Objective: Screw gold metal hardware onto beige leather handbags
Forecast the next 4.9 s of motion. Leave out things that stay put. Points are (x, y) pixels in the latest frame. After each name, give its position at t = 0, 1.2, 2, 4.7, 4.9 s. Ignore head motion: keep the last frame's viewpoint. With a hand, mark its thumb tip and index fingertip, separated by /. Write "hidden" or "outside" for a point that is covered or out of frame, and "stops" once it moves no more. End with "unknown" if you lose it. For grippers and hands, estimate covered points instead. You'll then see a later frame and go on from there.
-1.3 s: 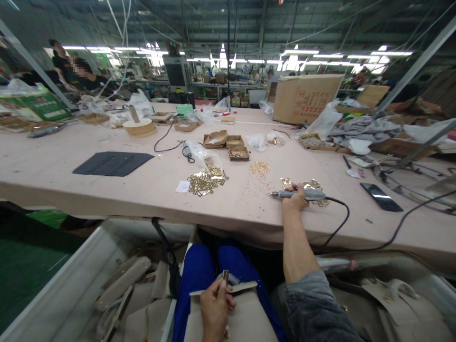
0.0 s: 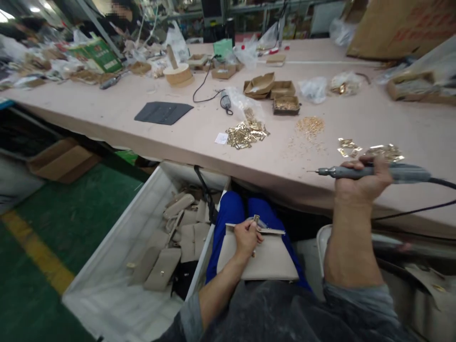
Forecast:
grey corded electric screwdriver: (376, 172) (313, 212) (307, 213) (275, 222) (272, 225)
right hand: (375, 160)/(373, 164) (302, 200)/(305, 201) (294, 201)/(295, 204) (251, 221)/(256, 223) (251, 227)/(258, 226)

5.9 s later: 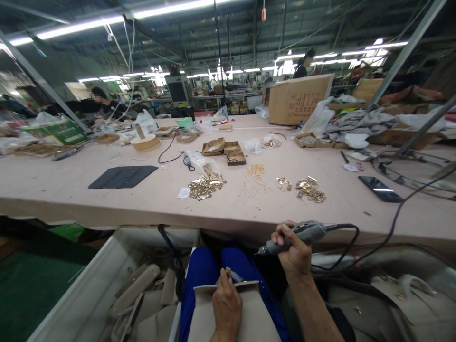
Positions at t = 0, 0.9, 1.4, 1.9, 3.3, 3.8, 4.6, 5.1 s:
grey corded electric screwdriver: (294, 238) (295, 195) (293, 194) (294, 195) (301, 195) (298, 205) (257, 257) (248, 262)
beige leather handbag: (234, 314) (231, 311) (230, 308) (230, 307) (233, 301) (232, 311) (231, 330) (231, 332)
left hand: (228, 279)/(228, 268) (228, 277)/(230, 280) stops
right hand: (283, 226)/(288, 225) (291, 186)/(297, 190) (290, 185)/(296, 188) (293, 184)/(296, 189) (301, 183)/(299, 191) (306, 194)/(305, 199) (248, 248)/(254, 245) (235, 254)/(242, 254)

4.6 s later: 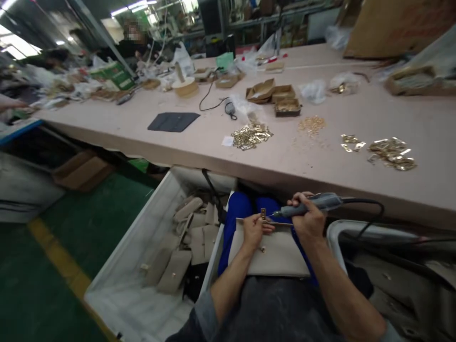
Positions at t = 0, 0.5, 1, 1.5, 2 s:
grey corded electric screwdriver: (310, 205) (301, 207) (299, 207) (283, 211) (268, 206)
right hand: (301, 195)/(308, 195) (288, 198)/(294, 199) (285, 199)/(289, 200) (266, 207)/(267, 208) (251, 212)/(255, 209)

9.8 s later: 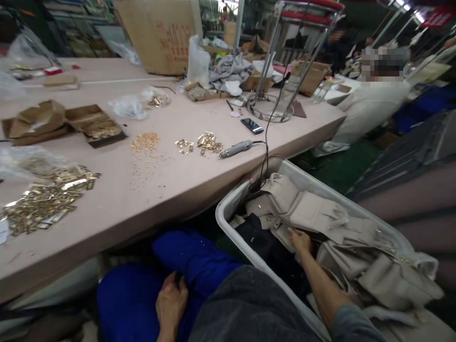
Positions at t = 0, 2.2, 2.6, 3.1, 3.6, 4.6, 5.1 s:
beige leather handbag: (279, 224) (122, 335) (176, 315) (174, 322) (172, 328) (170, 304) (169, 306)
left hand: (179, 278)/(175, 274) outside outside outside (137, 310)/(145, 302) (153, 309)/(157, 295) (153, 311)/(156, 298)
right hand: (290, 225)/(294, 229) (140, 310)/(137, 288) (163, 258)/(175, 222) (164, 279)/(158, 285) (170, 280)/(162, 287) (184, 246)/(173, 245) (195, 153)/(197, 151)

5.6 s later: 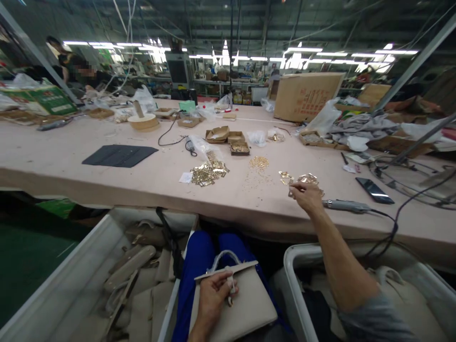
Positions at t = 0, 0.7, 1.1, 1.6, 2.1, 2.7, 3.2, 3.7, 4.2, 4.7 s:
beige leather handbag: (237, 300) (232, 308) (232, 310) (234, 310) (232, 311) (231, 313) (232, 312) (231, 312) (233, 313) (236, 313)
gold metal clasp plate: (294, 187) (233, 281) (233, 284) (233, 288) (231, 288) (229, 290) (232, 288) (232, 286) (234, 285) hidden
left hand: (235, 280)/(232, 273) (234, 280)/(234, 274) (232, 279)/(233, 277) (233, 281)/(234, 279) (232, 283)/(233, 276) (232, 286)/(229, 278) (230, 280)/(231, 277) (230, 277)/(230, 273) (232, 285)/(237, 274) (231, 280)/(237, 287)
right hand: (289, 190)/(288, 188) (235, 275)/(237, 278) (235, 276)/(239, 281) (233, 285)/(234, 280) (231, 282)/(229, 278) (229, 284)/(227, 283) (231, 285)/(233, 278) (230, 285)/(234, 278) (232, 281)/(235, 280) (230, 274)/(233, 277)

